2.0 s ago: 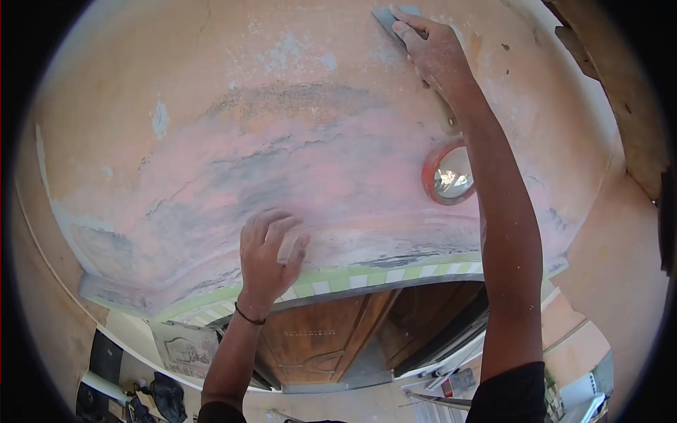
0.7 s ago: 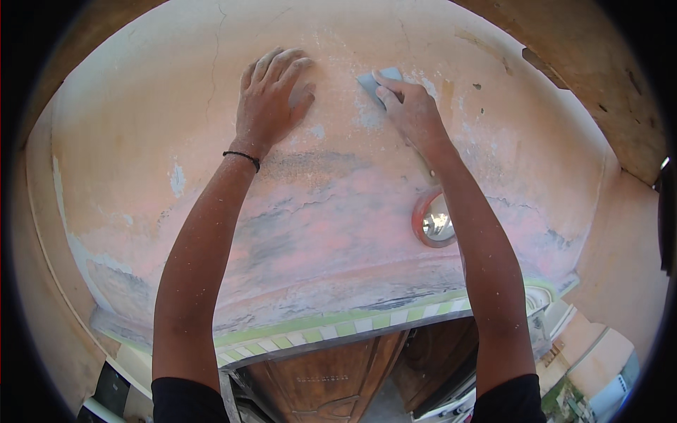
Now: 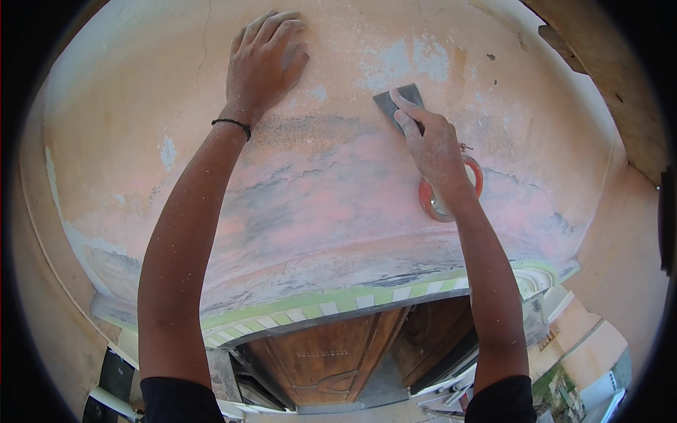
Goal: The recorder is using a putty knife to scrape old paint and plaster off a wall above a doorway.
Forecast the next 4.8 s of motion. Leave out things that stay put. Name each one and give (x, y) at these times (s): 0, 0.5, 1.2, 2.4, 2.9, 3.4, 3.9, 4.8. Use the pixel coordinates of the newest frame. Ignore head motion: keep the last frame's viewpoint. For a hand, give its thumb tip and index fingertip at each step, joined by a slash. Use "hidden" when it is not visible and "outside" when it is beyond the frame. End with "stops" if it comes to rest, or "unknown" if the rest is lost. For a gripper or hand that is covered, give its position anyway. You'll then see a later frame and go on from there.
metal putty knife with wooden handle: (403, 111) (392, 114) (358, 65) (376, 70) (367, 49) (366, 56) (373, 69) (395, 115)
left hand: (303, 47)/(304, 26) (302, 43)/(301, 23) (301, 45)/(301, 25) (302, 46)/(299, 23) (305, 47)/(302, 23) (304, 46)/(300, 22) (297, 48)/(291, 23) (297, 50)/(293, 25)
right hand: (395, 108)/(391, 92) (387, 116)/(382, 96) (366, 69)/(358, 57) (378, 70)/(374, 54) (372, 46)/(374, 37) (371, 57)/(369, 42) (373, 71)/(372, 57) (394, 121)/(392, 102)

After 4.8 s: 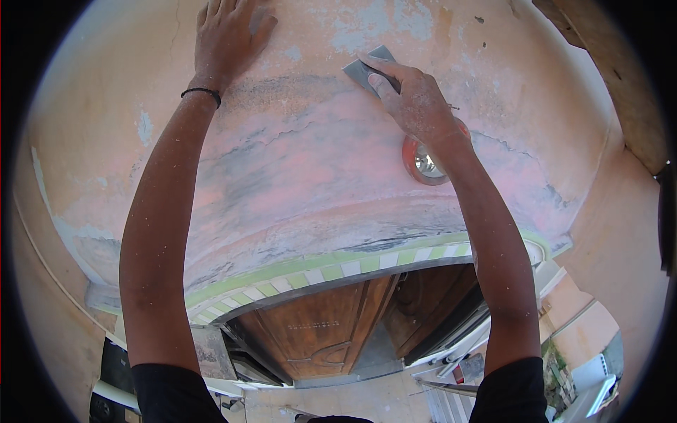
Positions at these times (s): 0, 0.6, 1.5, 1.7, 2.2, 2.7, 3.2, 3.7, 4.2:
metal putty knife with wooden handle: (376, 75) (387, 91) (392, 93) (396, 84) (404, 57) (405, 91) (409, 51) (416, 80) (409, 48)
right hand: (374, 81)/(372, 62) (378, 117)/(389, 72) (383, 100)/(390, 76) (389, 96)/(395, 71) (401, 80)/(407, 59) (399, 98)/(405, 74) (404, 71)/(412, 50) (410, 90)/(417, 71) (407, 68)/(412, 49)

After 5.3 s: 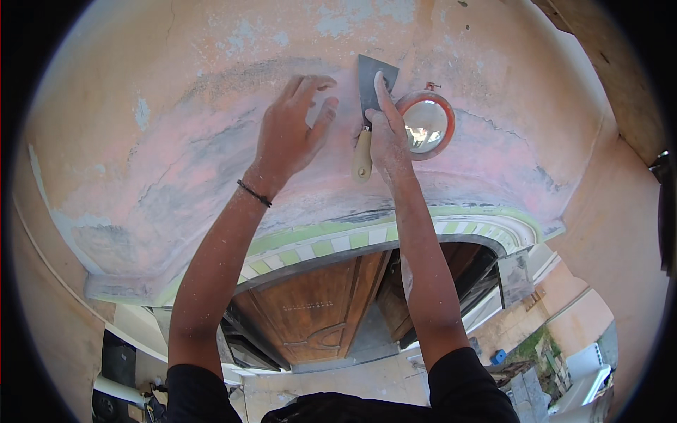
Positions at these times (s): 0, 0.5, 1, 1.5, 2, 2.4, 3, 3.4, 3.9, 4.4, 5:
metal putty knife with wooden handle: (371, 100) (343, 80) (358, 50) (364, 38) (355, 57) (362, 53) (359, 30) (361, 33) (370, 33) (368, 51) (374, 43)
left hand: (332, 106)/(330, 81) (312, 128)/(336, 80) (318, 94)/(344, 49) (329, 78)/(364, 38) (322, 102)/(352, 59) (325, 96)/(356, 56) (316, 71)/(353, 35) (326, 76)/(353, 40) (335, 69)/(361, 33) (332, 83)/(371, 45) (342, 82)/(365, 49)
right hand: (372, 110)/(381, 80) (340, 143)/(355, 101) (345, 181)/(346, 157) (324, 192)/(334, 169) (321, 202)/(334, 175) (322, 200)/(333, 176) (318, 200)/(328, 178) (319, 197)/(329, 175) (321, 198)/(331, 182) (327, 197)/(335, 175) (319, 201)/(325, 179)

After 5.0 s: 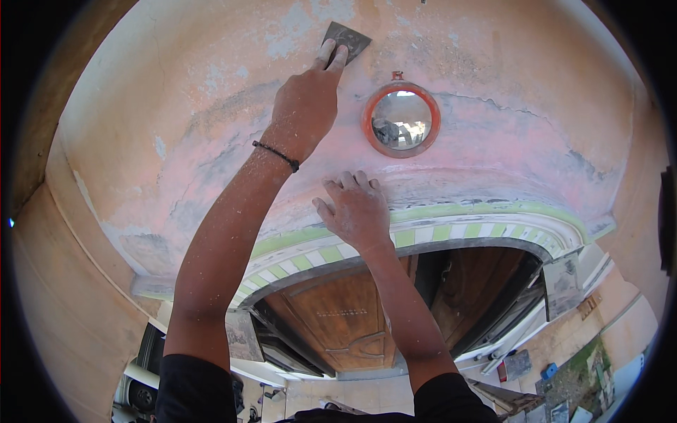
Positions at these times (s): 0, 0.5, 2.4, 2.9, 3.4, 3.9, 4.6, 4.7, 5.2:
metal putty knife with wooden handle: (340, 48) (336, 30) (326, 66) (319, 51) (330, 32) (322, 54) (345, 19) (326, 60) (332, 55)
left hand: (319, 93)/(334, 55) (310, 70)/(331, 32) (332, 82)/(330, 60) (318, 67)/(320, 50) (322, 54)/(328, 36) (322, 72)/(322, 51) (349, 44)/(346, 32) (330, 77)/(328, 60) (334, 74)/(331, 54)
right hand: (319, 207)/(327, 186) (325, 204)/(333, 184) (332, 199)/(342, 188) (324, 200)/(334, 187) (327, 199)/(337, 190) (331, 198)/(341, 189) (332, 198)/(340, 186) (327, 197)/(334, 184) (326, 199)/(333, 186)

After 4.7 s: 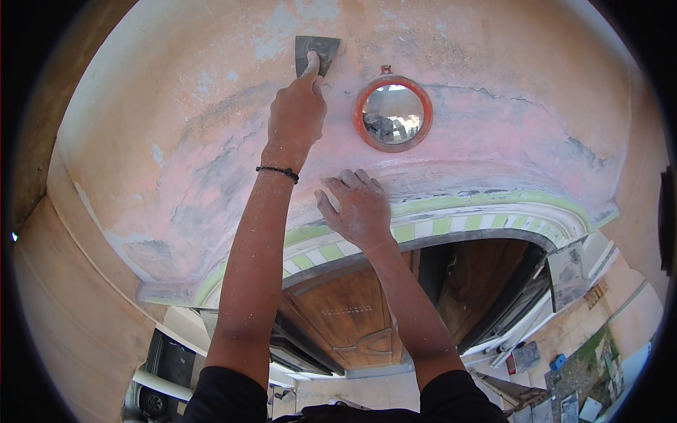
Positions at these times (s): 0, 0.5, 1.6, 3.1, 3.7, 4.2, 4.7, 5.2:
metal putty knife with wooden handle: (314, 59) (320, 54) (275, 113) (199, 146) (248, 50) (251, 45) (251, 49) (244, 58)
left hand: (319, 75)/(316, 59) (322, 72)/(319, 53) (278, 123)/(278, 99) (198, 164)/(198, 141) (231, 71)/(244, 50) (233, 66)/(248, 47) (239, 66)/(249, 44) (231, 76)/(243, 51)
right hand: (323, 195)/(329, 181) (322, 197)/(328, 184) (330, 193)/(332, 181) (336, 193)/(337, 180) (339, 197)/(344, 183) (321, 240)/(332, 197) (284, 67)/(290, 36) (290, 68)/(295, 31)

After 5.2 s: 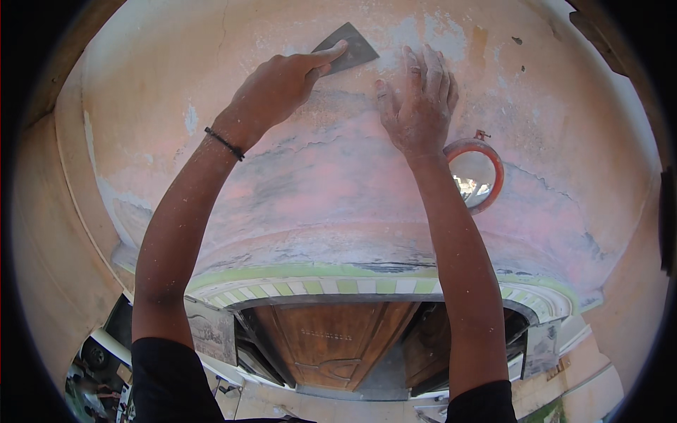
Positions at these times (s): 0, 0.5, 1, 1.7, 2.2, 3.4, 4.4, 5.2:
metal putty knife with wooden handle: (340, 53) (338, 56) (370, 36) (255, 90) (288, 87) (301, 67) (282, 92) (313, 57)
left hand: (316, 67)/(340, 45) (316, 69)/(339, 51) (347, 47)/(367, 31) (242, 103)/(263, 81) (279, 93)/(303, 74) (280, 80)/(303, 63) (266, 100)/(289, 80) (295, 69)/(318, 56)
right hand: (382, 86)/(406, 51) (385, 89)/(413, 53) (377, 94)/(408, 55) (369, 98)/(400, 53) (374, 98)/(412, 55) (370, 105)/(403, 62) (382, 111)/(413, 70) (374, 112)/(403, 68)

